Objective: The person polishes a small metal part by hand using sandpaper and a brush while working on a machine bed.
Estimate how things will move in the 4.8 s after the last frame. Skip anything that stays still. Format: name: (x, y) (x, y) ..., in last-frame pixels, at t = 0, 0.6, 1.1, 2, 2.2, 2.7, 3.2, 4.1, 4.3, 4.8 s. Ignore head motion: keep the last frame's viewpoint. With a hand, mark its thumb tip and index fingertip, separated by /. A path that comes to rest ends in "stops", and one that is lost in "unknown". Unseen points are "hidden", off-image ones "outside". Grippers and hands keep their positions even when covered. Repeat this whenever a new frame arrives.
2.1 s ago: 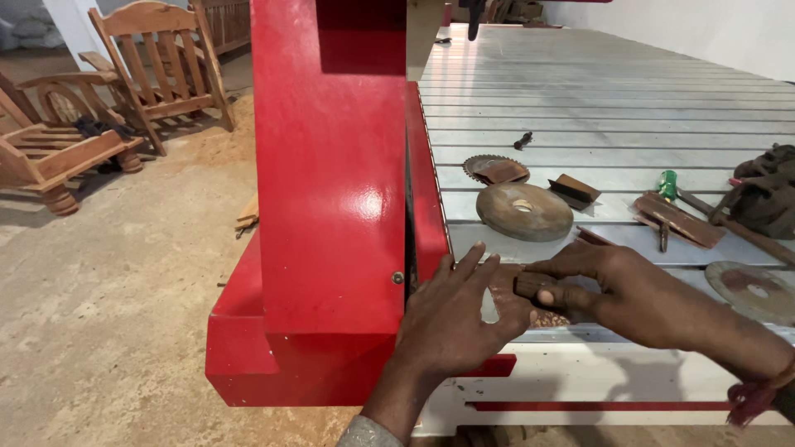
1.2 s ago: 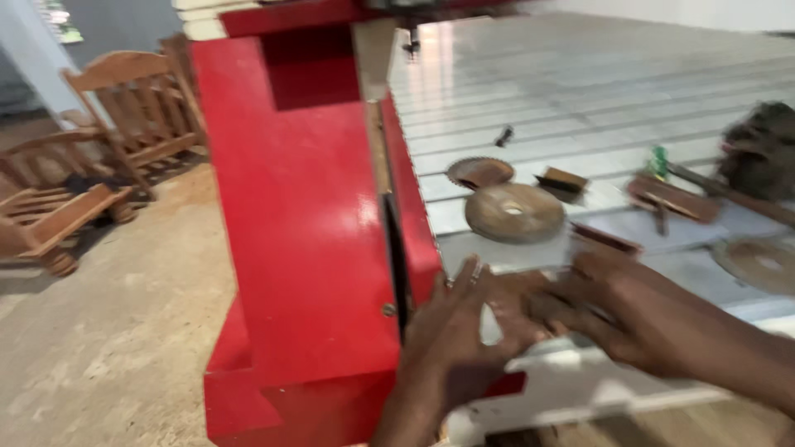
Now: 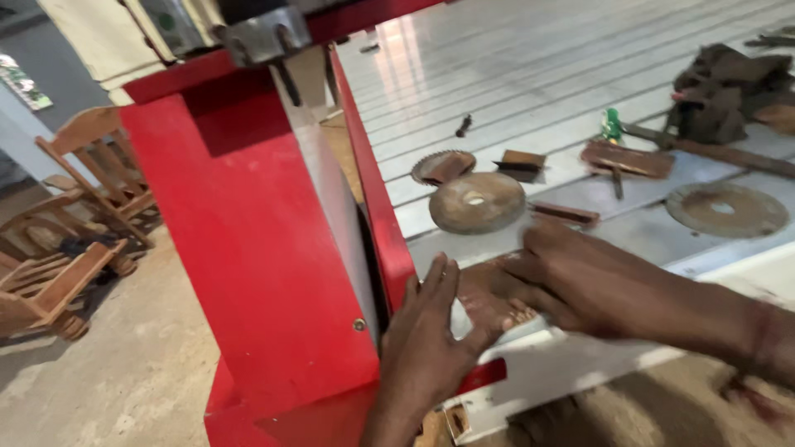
small steel collet: (514, 283) (457, 275) (486, 291) (513, 296) (459, 271) (493, 278) (473, 270) (515, 297) (464, 270) (462, 281)
right hand: (509, 301)/(506, 293) (464, 289)/(471, 279) (497, 308)/(499, 299) (515, 303)/(519, 296) (468, 284)/(485, 280) (504, 296)/(492, 283) (477, 277)/(468, 259) (514, 302)/(513, 290) (470, 277)/(484, 279) (474, 292)/(498, 292)

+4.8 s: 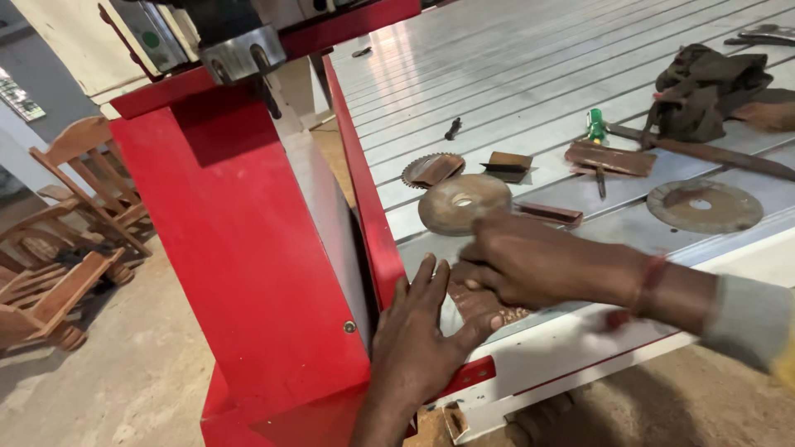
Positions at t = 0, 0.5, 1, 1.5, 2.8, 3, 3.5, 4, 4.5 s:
small steel collet: (465, 272) (498, 292) (500, 282) (469, 267) (507, 286) (456, 264) (475, 274) (508, 288) (487, 266)
right hand: (477, 283)/(501, 283) (498, 304)/(488, 283) (497, 293)/(484, 280) (473, 277)/(476, 268) (499, 288)/(496, 280) (458, 269)/(455, 261) (482, 281)/(483, 280) (505, 291)/(482, 273) (496, 275)/(487, 264)

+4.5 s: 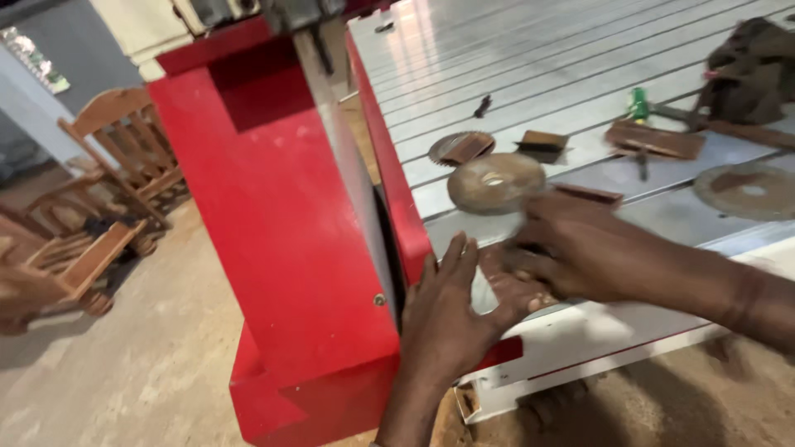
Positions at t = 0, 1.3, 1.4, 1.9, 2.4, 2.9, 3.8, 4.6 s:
small steel collet: (512, 258) (507, 218) (499, 215) (473, 208) (485, 214) (487, 213) (470, 245) (492, 261)
left hand: (533, 310)/(466, 245) (530, 238)/(503, 189) (519, 233)/(492, 190) (495, 222)/(463, 187) (508, 231)/(485, 193) (512, 235)/(488, 192) (486, 266)/(466, 220) (498, 285)/(496, 233)
right hand: (522, 268)/(511, 257) (524, 202)/(496, 198) (525, 203)/(500, 204) (520, 280)/(500, 249) (514, 278)/(502, 243) (511, 278)/(506, 250) (535, 286)/(507, 250) (529, 288)/(505, 254)

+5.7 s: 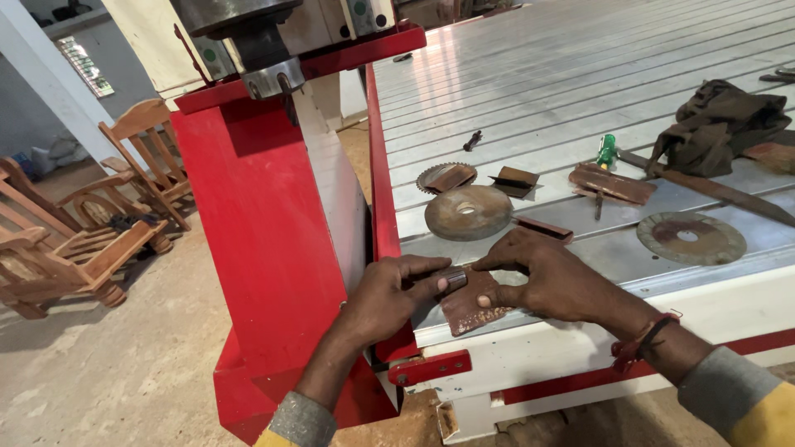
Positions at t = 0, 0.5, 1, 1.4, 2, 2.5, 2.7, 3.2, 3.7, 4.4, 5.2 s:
small steel collet: (452, 279) (457, 288) (454, 286) (455, 290) (453, 289) (457, 295) (466, 265) (464, 281) (450, 297) (455, 274) (439, 280)
left hand: (448, 284)/(450, 260) (458, 293)/(457, 275) (457, 299)/(452, 277) (450, 298)/(449, 272) (457, 297)/(458, 272) (455, 302)/(455, 279) (474, 260)/(470, 247) (463, 283)/(461, 272) (444, 306)/(447, 291) (457, 280)/(459, 274) (441, 286)/(439, 267)
right hand: (482, 304)/(475, 264) (485, 301)/(472, 261) (483, 309)/(467, 262) (478, 311)/(467, 262) (495, 318)/(474, 266) (487, 314)/(469, 259) (486, 317)/(470, 263) (489, 315)/(469, 260) (483, 311)/(469, 257) (487, 311)/(466, 256) (480, 309)/(460, 260)

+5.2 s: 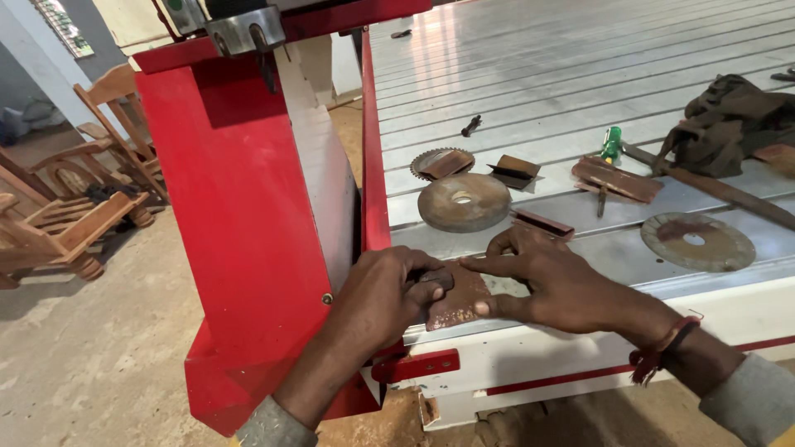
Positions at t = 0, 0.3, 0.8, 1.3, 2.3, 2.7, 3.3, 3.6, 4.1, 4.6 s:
small steel collet: (437, 281) (442, 279) (442, 273) (431, 298) (440, 261) (446, 261) (433, 292) (442, 279) (429, 297) (427, 279)
left hand: (440, 287)/(439, 266) (446, 283)/(444, 263) (447, 278)/(444, 280) (428, 304)/(429, 300) (445, 262)/(442, 255) (455, 265)/(449, 256) (432, 300)/(428, 291) (447, 282)/(435, 278) (419, 307)/(425, 302) (428, 283)/(422, 278)

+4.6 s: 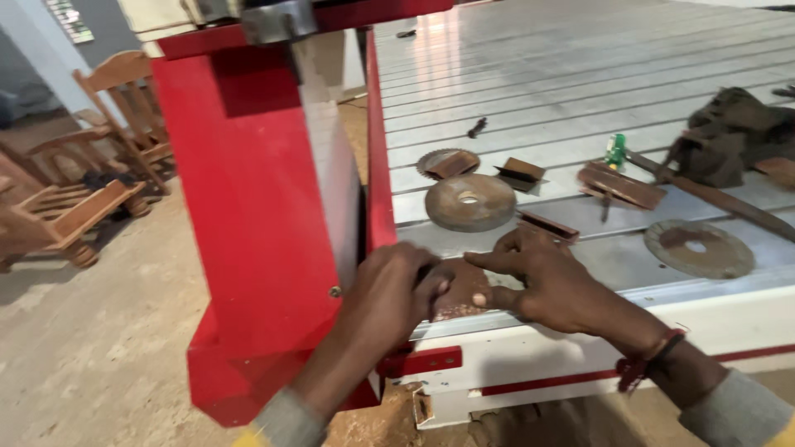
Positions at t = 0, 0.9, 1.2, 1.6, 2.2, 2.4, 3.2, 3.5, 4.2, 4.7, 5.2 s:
small steel collet: (441, 273) (449, 255) (442, 280) (447, 254) (449, 258) (437, 290) (448, 287) (451, 282) (455, 259) (455, 277) (448, 287)
left hand: (442, 277)/(436, 273) (451, 250)/(447, 252) (439, 277)/(429, 286) (449, 262)/(444, 255) (451, 259)/(454, 248) (429, 296)/(435, 291) (445, 289)/(445, 288) (445, 291)/(441, 291) (452, 261)/(450, 261) (443, 288)/(440, 286) (438, 295)/(439, 289)

